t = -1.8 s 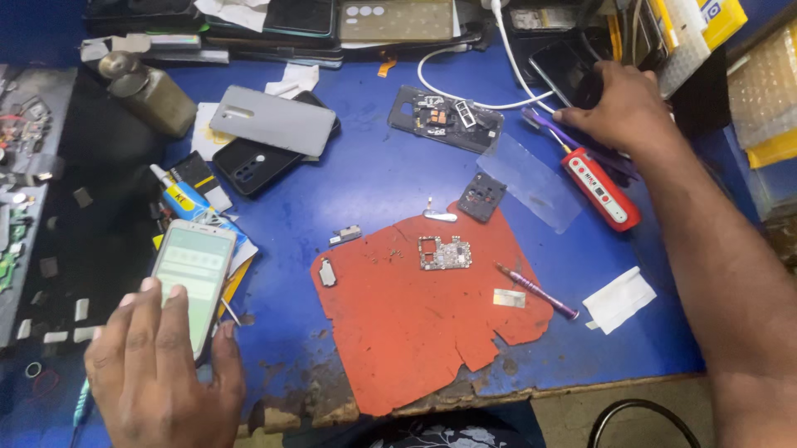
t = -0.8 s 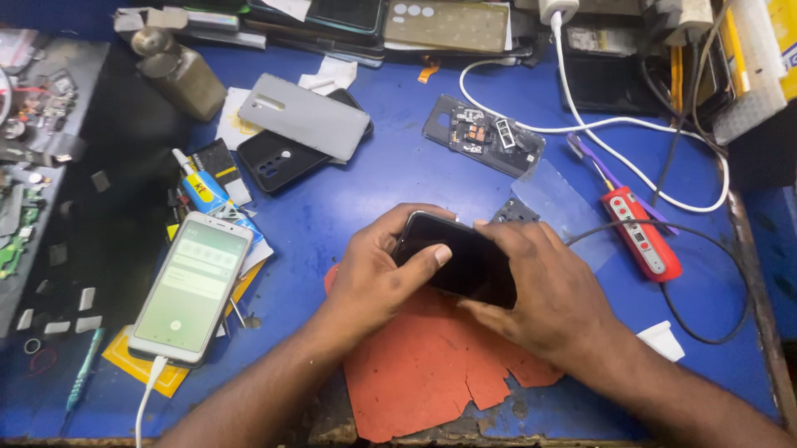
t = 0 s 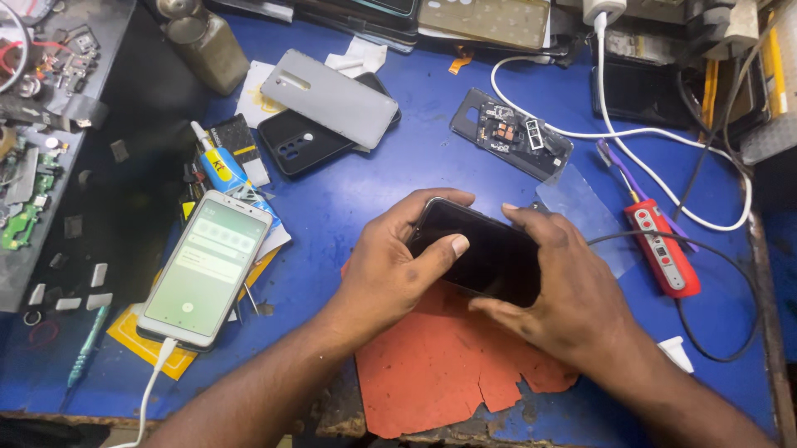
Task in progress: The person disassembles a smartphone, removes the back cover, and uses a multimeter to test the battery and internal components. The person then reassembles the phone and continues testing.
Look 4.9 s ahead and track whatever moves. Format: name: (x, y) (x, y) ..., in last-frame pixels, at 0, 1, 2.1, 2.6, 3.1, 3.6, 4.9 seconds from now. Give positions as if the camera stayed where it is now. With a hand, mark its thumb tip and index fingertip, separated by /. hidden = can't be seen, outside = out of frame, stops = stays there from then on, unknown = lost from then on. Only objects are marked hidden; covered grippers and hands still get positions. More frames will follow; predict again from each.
black smartphone with open back: (479, 253) (496, 253) (501, 258) (498, 258) (499, 257) (505, 258) (513, 240)
left hand: (460, 243)/(468, 202) (476, 243)/(483, 201) (481, 252)/(486, 219) (479, 251)/(481, 220) (482, 252)/(485, 218) (483, 279)/(495, 205) (445, 215)/(474, 215)
right hand: (478, 307)/(514, 207) (492, 317)/(524, 205) (500, 302)/(531, 224) (496, 300)/(536, 223) (495, 300)/(535, 222) (499, 300)/(537, 222) (507, 283)/(550, 203)

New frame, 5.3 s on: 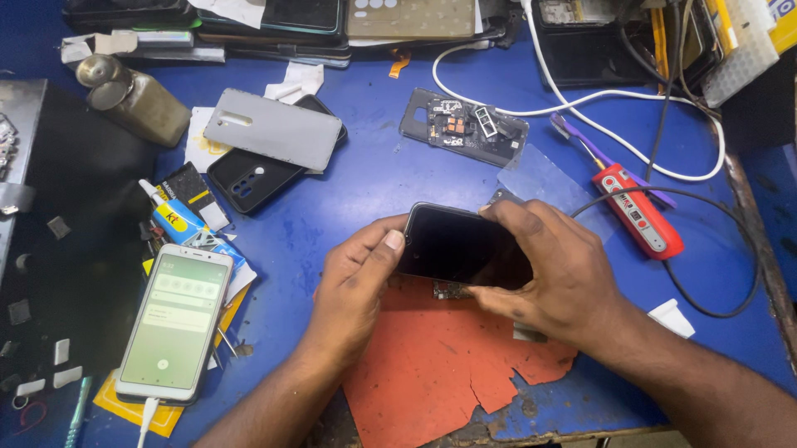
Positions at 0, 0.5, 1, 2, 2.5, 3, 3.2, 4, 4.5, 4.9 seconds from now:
black smartphone with open back: (467, 248) (466, 246) (467, 247) (466, 247) (466, 247) (467, 249) (468, 248) (466, 247) (469, 246) (450, 244)
left hand: (396, 236)/(425, 222) (396, 234)/(425, 221) (397, 235)/(424, 220) (397, 235)/(427, 219) (399, 235)/(426, 219) (397, 236)/(426, 221) (399, 235)/(428, 218) (396, 234)/(426, 218) (395, 234)/(427, 218) (431, 266)/(397, 197)
right hand: (467, 291)/(490, 207) (469, 293)/(491, 205) (469, 291)/(489, 208) (470, 291)/(490, 208) (468, 292)/(491, 209) (471, 293)/(491, 211) (472, 293)/(493, 211) (468, 293)/(488, 210) (471, 295)/(494, 212) (481, 262)/(500, 216)

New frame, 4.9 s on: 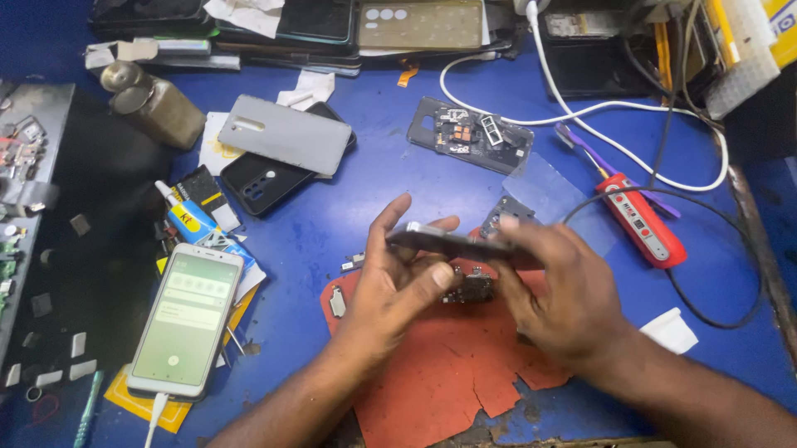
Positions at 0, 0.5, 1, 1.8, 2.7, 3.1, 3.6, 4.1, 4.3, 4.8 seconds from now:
black smartphone with open back: (461, 246) (427, 248) (418, 243) (468, 273) (481, 281) (476, 274) (460, 255) (408, 215) stops
black cable: (710, 203) (710, 203) (710, 203) (710, 203) (710, 203) (710, 203) (710, 203) (687, 198) (688, 200) (693, 199)
left hand: (442, 268)/(408, 199) (434, 289)/(432, 203) (419, 281)/(417, 231) (473, 302)/(485, 290) (488, 314)/(496, 297) (477, 305)/(484, 269) (464, 289)/(463, 216) (401, 249)/(390, 168) (400, 252)/(393, 168) (396, 248)/(385, 167)
right hand: (491, 265)/(511, 219) (471, 303)/(486, 262) (514, 251)/(515, 229) (485, 288)/(486, 269) (479, 284)/(487, 269) (487, 289)/(497, 274) (519, 253)/(536, 244) (511, 248)/(517, 222) (504, 259)/(512, 229) (523, 247)/(531, 231)

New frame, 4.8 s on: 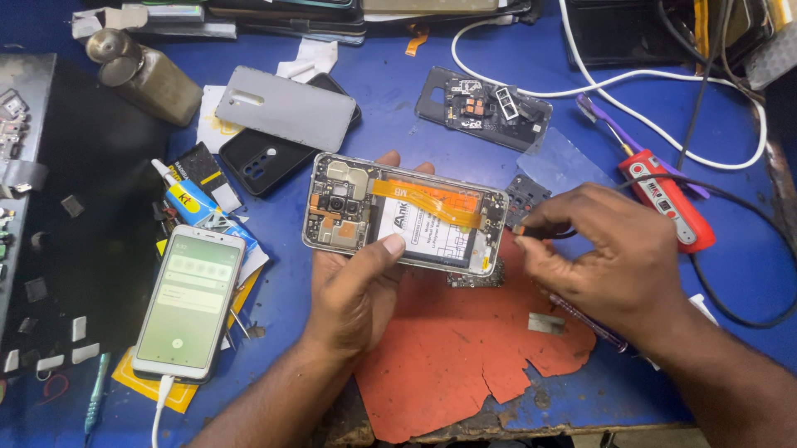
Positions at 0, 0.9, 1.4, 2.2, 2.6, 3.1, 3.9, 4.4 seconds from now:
black smartphone with open back: (406, 214) (398, 208) (401, 211) (405, 220) (406, 220) (425, 226) (454, 257) (463, 260)
black cable: (712, 188) (715, 186) (716, 192) (705, 199) (699, 200) (688, 201) (679, 193) (679, 193)
left hand: (395, 243)/(385, 161) (391, 232)/(378, 153) (395, 233)/(380, 157) (400, 242)/(391, 173) (402, 241)/(394, 172) (433, 264)/(416, 181) (461, 301)/(440, 196) (467, 306)/(448, 203)
right hand: (529, 241)/(537, 224) (528, 241)/(525, 216) (514, 250)/(516, 220) (513, 262)/(547, 257) (508, 262)/(545, 247) (534, 243)/(546, 216) (484, 288)/(466, 253) (497, 282)/(458, 248)

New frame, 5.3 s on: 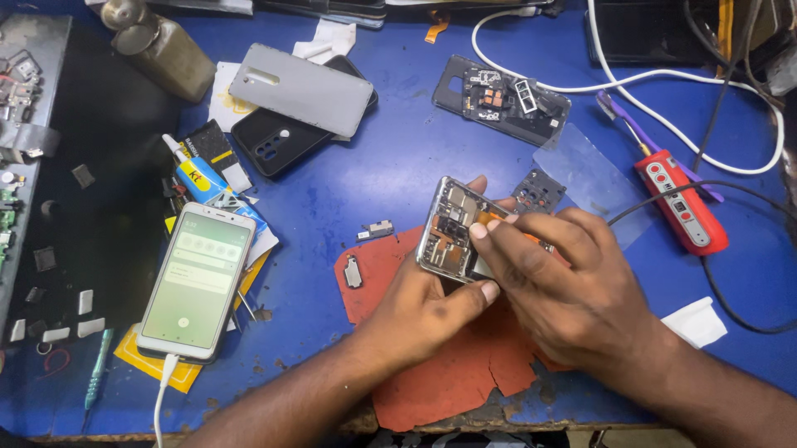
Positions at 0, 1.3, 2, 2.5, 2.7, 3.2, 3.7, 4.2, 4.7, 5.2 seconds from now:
black smartphone with open back: (492, 245) (486, 220) (487, 222) (485, 218) (491, 224) (486, 245) (482, 250) (484, 251) (482, 251) (477, 253)
black cable: (735, 187) (733, 200) (733, 200) (730, 199) (698, 197) (767, 195) stops
left hand: (489, 287)/(480, 186) (451, 225)/(450, 182) (451, 227)/(448, 184) (452, 225)/(445, 180) (459, 230)/(456, 186) (470, 248)/(459, 189) (470, 247)/(460, 189) (479, 249)/(472, 195) (478, 250)/(471, 199) (474, 254)/(460, 190)
right hand: (504, 276)/(483, 226) (532, 247)/(514, 226) (533, 248)/(514, 229) (525, 253)/(526, 189) (494, 288)/(535, 168) (496, 291)/(518, 193) (491, 300)/(507, 201) (485, 293)/(509, 210) stops

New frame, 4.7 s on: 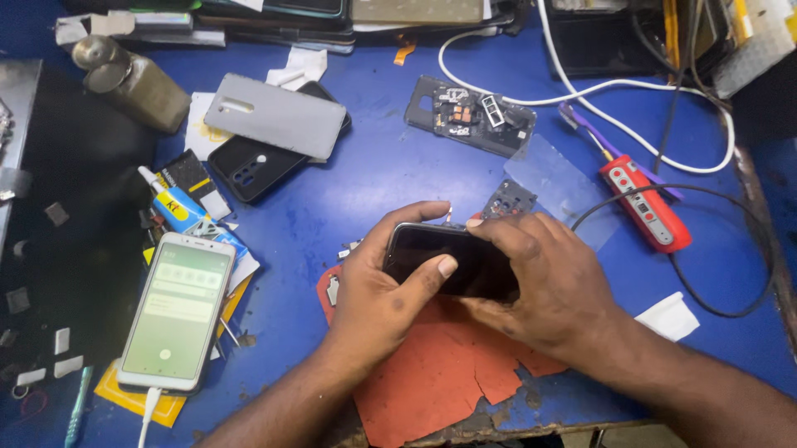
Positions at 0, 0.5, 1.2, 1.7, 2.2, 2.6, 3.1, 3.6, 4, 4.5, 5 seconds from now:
black smartphone with open back: (455, 263) (449, 264) (441, 278) stops
left hand: (450, 262)/(441, 211) (446, 266)/(429, 203) (407, 251)/(419, 243) (404, 255)/(425, 248) (396, 248)/(421, 247) (397, 241)/(421, 245) stops
right hand: (457, 299)/(480, 225) (456, 305)/(475, 223) (458, 313)/(463, 242) (461, 313)/(473, 239) (456, 322)/(464, 244) (458, 326)/(465, 243) (457, 321)/(464, 238) (456, 321)/(460, 240) stops

